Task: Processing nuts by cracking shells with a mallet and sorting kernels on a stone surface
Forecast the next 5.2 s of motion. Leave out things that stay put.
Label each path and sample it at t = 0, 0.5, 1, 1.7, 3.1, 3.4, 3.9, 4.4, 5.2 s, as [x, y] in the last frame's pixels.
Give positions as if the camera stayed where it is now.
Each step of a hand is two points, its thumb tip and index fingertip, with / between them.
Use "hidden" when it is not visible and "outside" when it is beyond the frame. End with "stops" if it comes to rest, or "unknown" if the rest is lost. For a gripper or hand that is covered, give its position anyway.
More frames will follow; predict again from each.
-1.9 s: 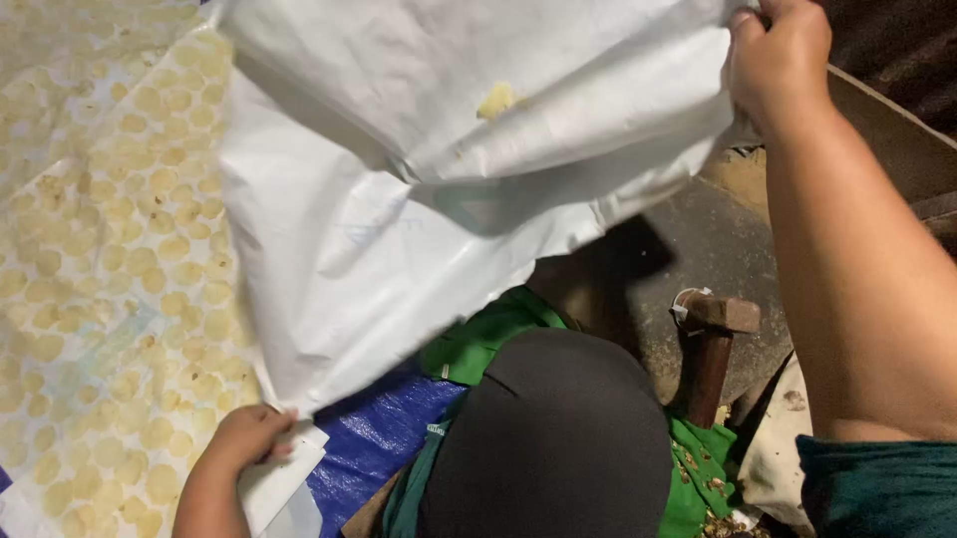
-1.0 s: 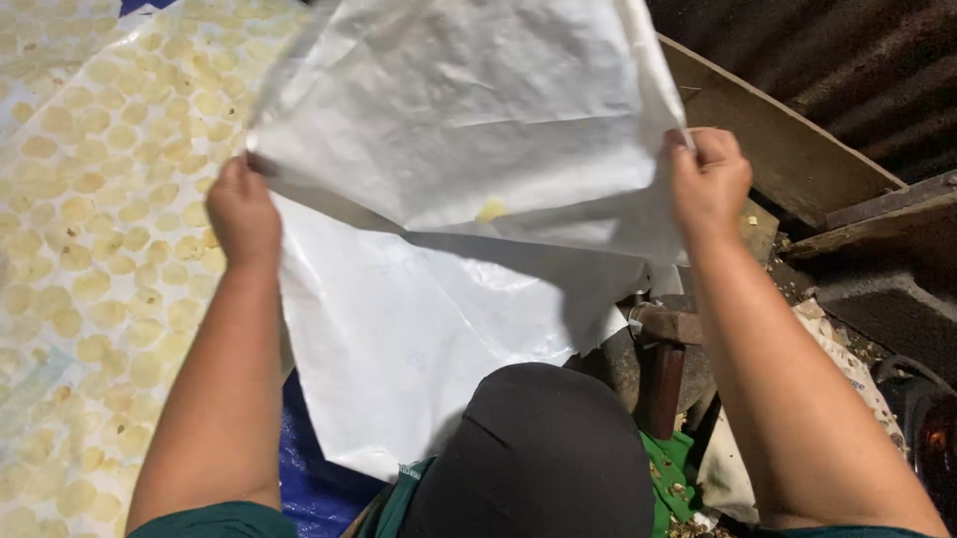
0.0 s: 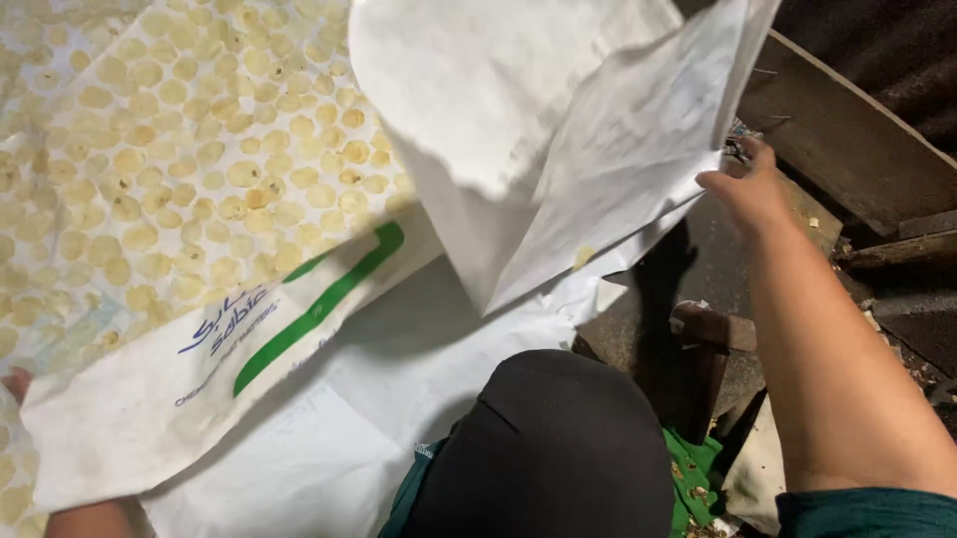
white printed plastic sack sheet: [434, 276] [412, 298] [497, 254] [426, 213] [558, 236] [529, 268] [543, 283] [521, 241] [525, 232]
mallet with dark red handle: [710, 356] [710, 356] [710, 356] [710, 356] [710, 356] [710, 356] [710, 356] [710, 356] [748, 363]
right hand: [706, 183]/[744, 139] [730, 221]/[728, 220] [855, 390]/[861, 393] [615, 202]/[618, 149] [814, 383]/[794, 374] [856, 397]/[850, 375] [877, 356]/[869, 366] [666, 371]/[675, 368] [737, 363]/[760, 366]

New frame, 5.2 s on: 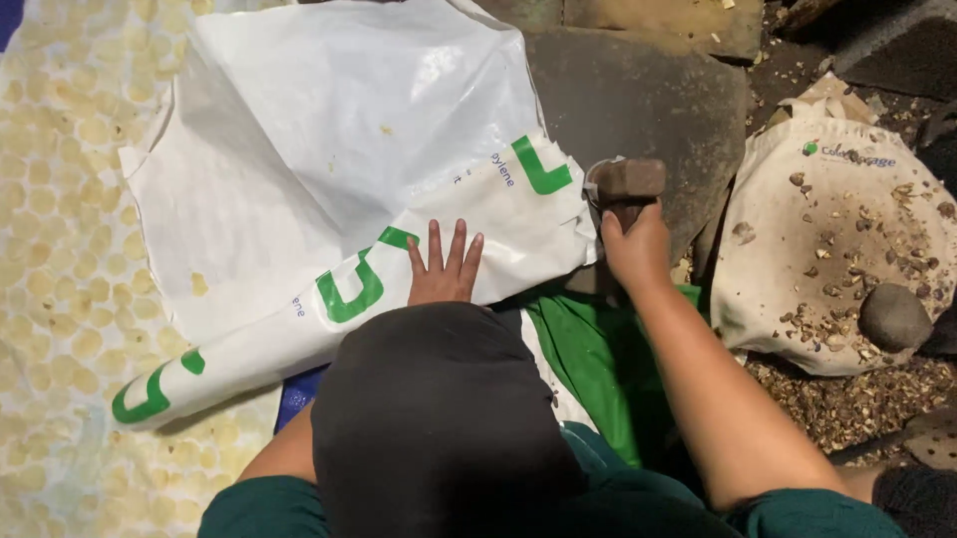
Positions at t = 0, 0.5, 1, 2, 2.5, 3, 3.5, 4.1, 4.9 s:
white printed plastic sack sheet: [359, 209] [391, 213] [409, 225] [475, 196] stops
mallet with dark red handle: [628, 206] [630, 176] [558, 204] [601, 169] stops
perforated spatula with wooden grip: hidden hidden hidden hidden outside outside outside outside [932, 419]
left hand: [486, 308]/[477, 238] [481, 331]/[503, 298] [428, 122]/[427, 84] [440, 165]/[426, 122] [681, 169]/[749, 104] [861, 290]/[861, 251] [825, 262]/[825, 170] [831, 225]/[838, 219] [815, 238]/[830, 216]
right hand: [610, 217]/[643, 200] [618, 191]/[653, 168] [541, 231]/[564, 218] [849, 217]/[860, 210] outside outside outside outside [848, 471]/[847, 476]

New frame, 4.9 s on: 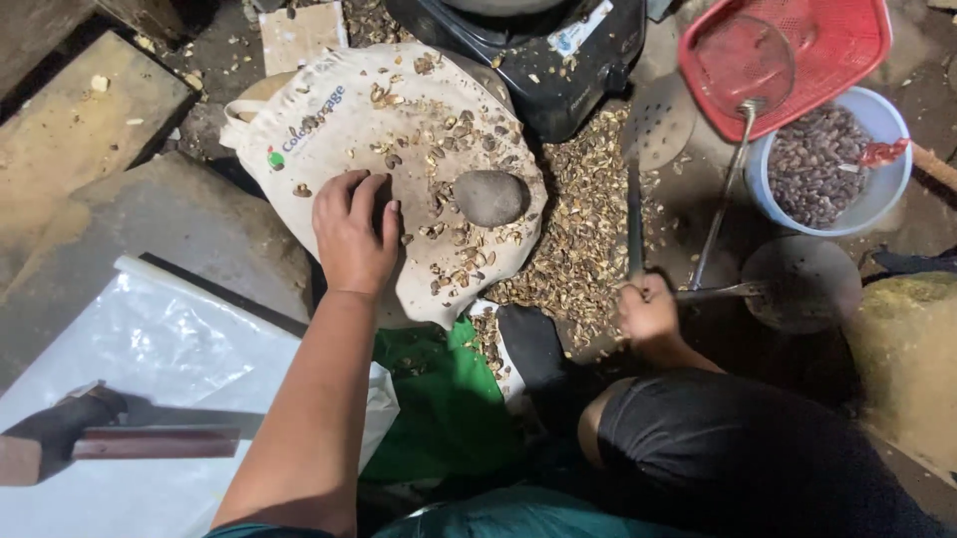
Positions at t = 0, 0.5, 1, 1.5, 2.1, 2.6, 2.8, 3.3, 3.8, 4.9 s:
perforated spatula with wooden grip: [636, 194] outside outside outside outside outside outside outside [581, 2] [581, 2]
red plastic basket: [785, 52] [790, 25] [759, 56] stops
round grey stone: [490, 197] [490, 197] [490, 197] [490, 197] [490, 197] [490, 197] [490, 197] [490, 197] [481, 185] [431, 195]
left hand: [395, 203]/[382, 179] [386, 205]/[371, 177] [386, 208]/[368, 181] [389, 208]/[373, 180] [388, 211]/[369, 183] [379, 209]/[365, 180] [376, 208]/[362, 180] [374, 207]/[371, 188] [401, 206]/[395, 203] [407, 191]/[396, 188]
right hand: [627, 283]/[630, 284] [705, 60]/outside [644, 32]/outside [720, 11]/outside [635, 39]/[628, 2] [635, 44]/[630, 4] [658, 39]/outside [585, 33]/outside [476, 218]/[454, 173] [428, 211]/[427, 175]

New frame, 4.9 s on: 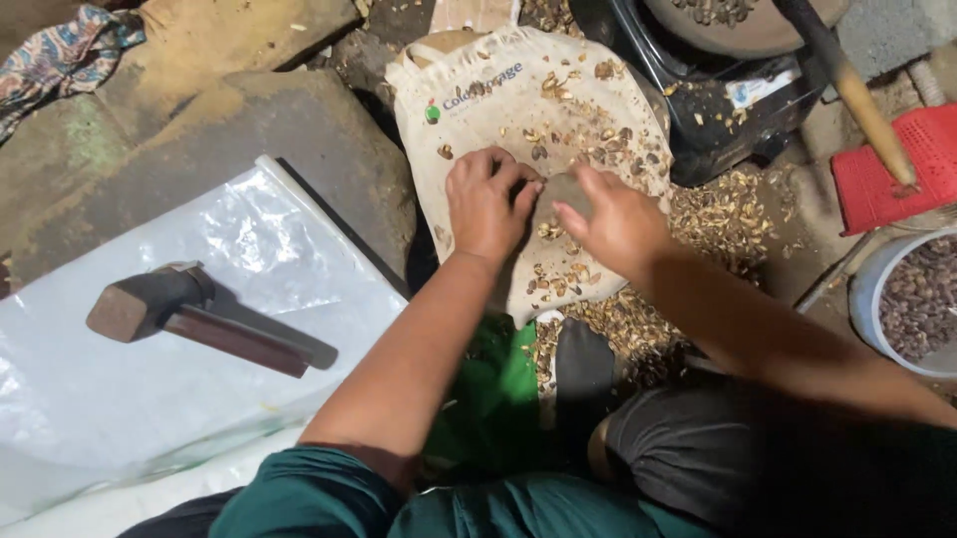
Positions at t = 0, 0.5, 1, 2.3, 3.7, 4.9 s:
round grey stone: [571, 199] [572, 170] [571, 189] [548, 180] [575, 165] [550, 172]
left hand: [539, 187]/[531, 182] [524, 188]/[527, 176] [536, 195]/[528, 186] [532, 203]/[515, 159] [544, 195]/[532, 170] [520, 187]/[519, 166]
right hand: [563, 213]/[570, 179] [561, 185]/[568, 147] [567, 205]/[575, 167] [542, 201]/[543, 157] [570, 175]/[577, 138] [544, 194]/[547, 151]

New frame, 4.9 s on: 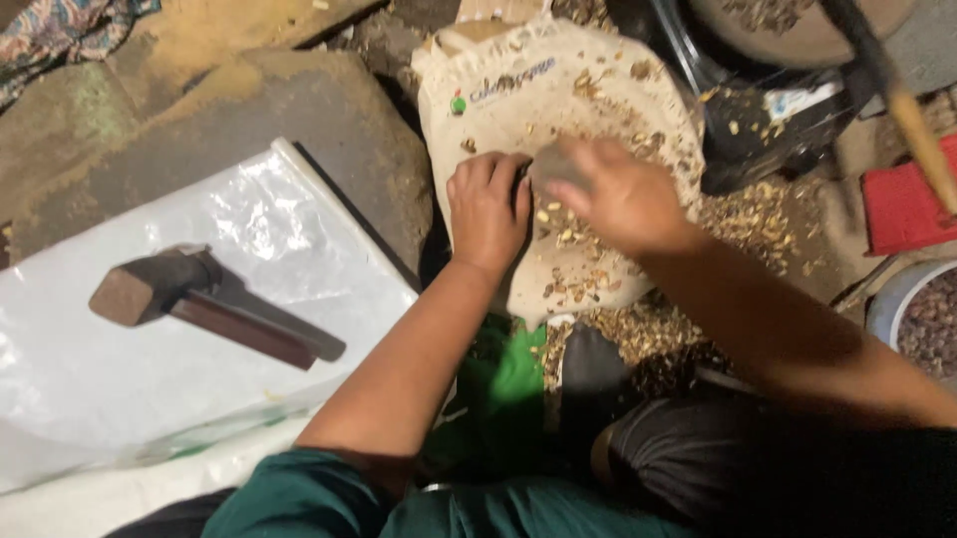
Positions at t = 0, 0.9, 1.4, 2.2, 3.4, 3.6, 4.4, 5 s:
round grey stone: [561, 169] [554, 174] [572, 160] [629, 114] stops
small bunch of pale shelled kernels: [550, 220] [550, 220] [550, 220] [550, 220] [550, 220] [550, 220] [550, 220] [610, 181]
left hand: [528, 184]/[527, 161] [531, 189]/[521, 164] [535, 194]/[527, 179] [534, 163]/[530, 162] [564, 316]/[549, 333] [563, 319]/[548, 336] [557, 328]/[559, 328] [533, 280]/[551, 269]
right hand: [553, 192]/[558, 147] [545, 194]/[547, 153] [552, 174]/[566, 140] [577, 214]/[571, 220] [580, 189]/[583, 182] [573, 200]/[578, 195] [567, 185]/[575, 177] [569, 191]/[564, 181]

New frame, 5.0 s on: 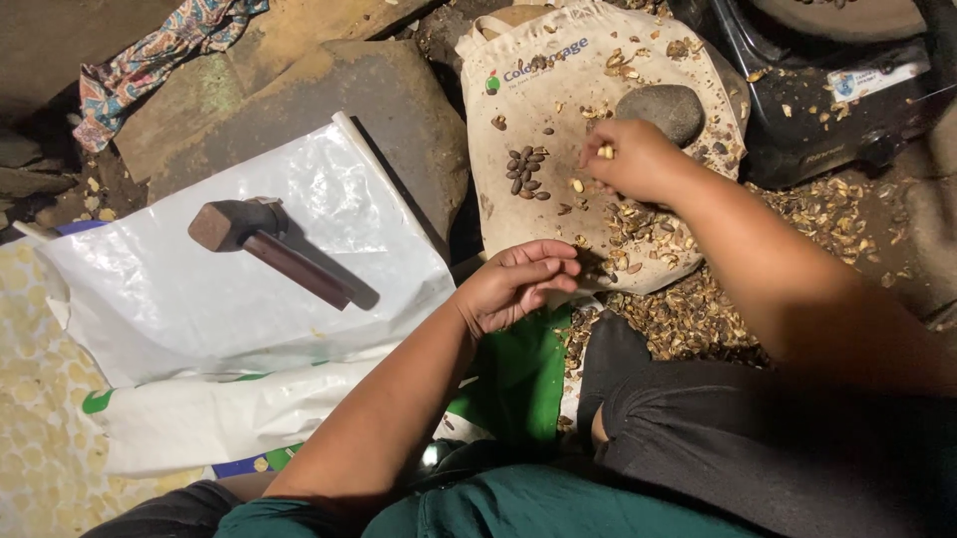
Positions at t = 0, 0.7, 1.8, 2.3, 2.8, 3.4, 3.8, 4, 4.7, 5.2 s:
mallet with dark red handle: [265, 248] [265, 248] [257, 152] [330, 158] [247, 140] [192, 107] [296, 134] [261, 133] [240, 150] [293, 177]
small bunch of pale shelled kernels: [604, 152] hidden [127, 225] [95, 244] hidden hidden hidden [79, 261] hidden hidden
left hand: [553, 259]/[571, 250] [493, 179]/[509, 188] [301, 174]/[299, 170] [279, 193]/[276, 188] [268, 195]/[263, 195] [313, 170]/[297, 174] [268, 202]/[263, 199] [269, 203]/[262, 200] [280, 194]/[275, 191] [268, 214]/[260, 211]
right hand: [592, 172]/[589, 163] [556, 142]/[551, 98] [245, 160]/[294, 145] [325, 177]/[368, 136] [254, 159]/[279, 140] [218, 145]/[232, 125] [296, 136]/[331, 139] [263, 152]/[292, 119] [249, 161]/[282, 155] [299, 192]/[326, 171]

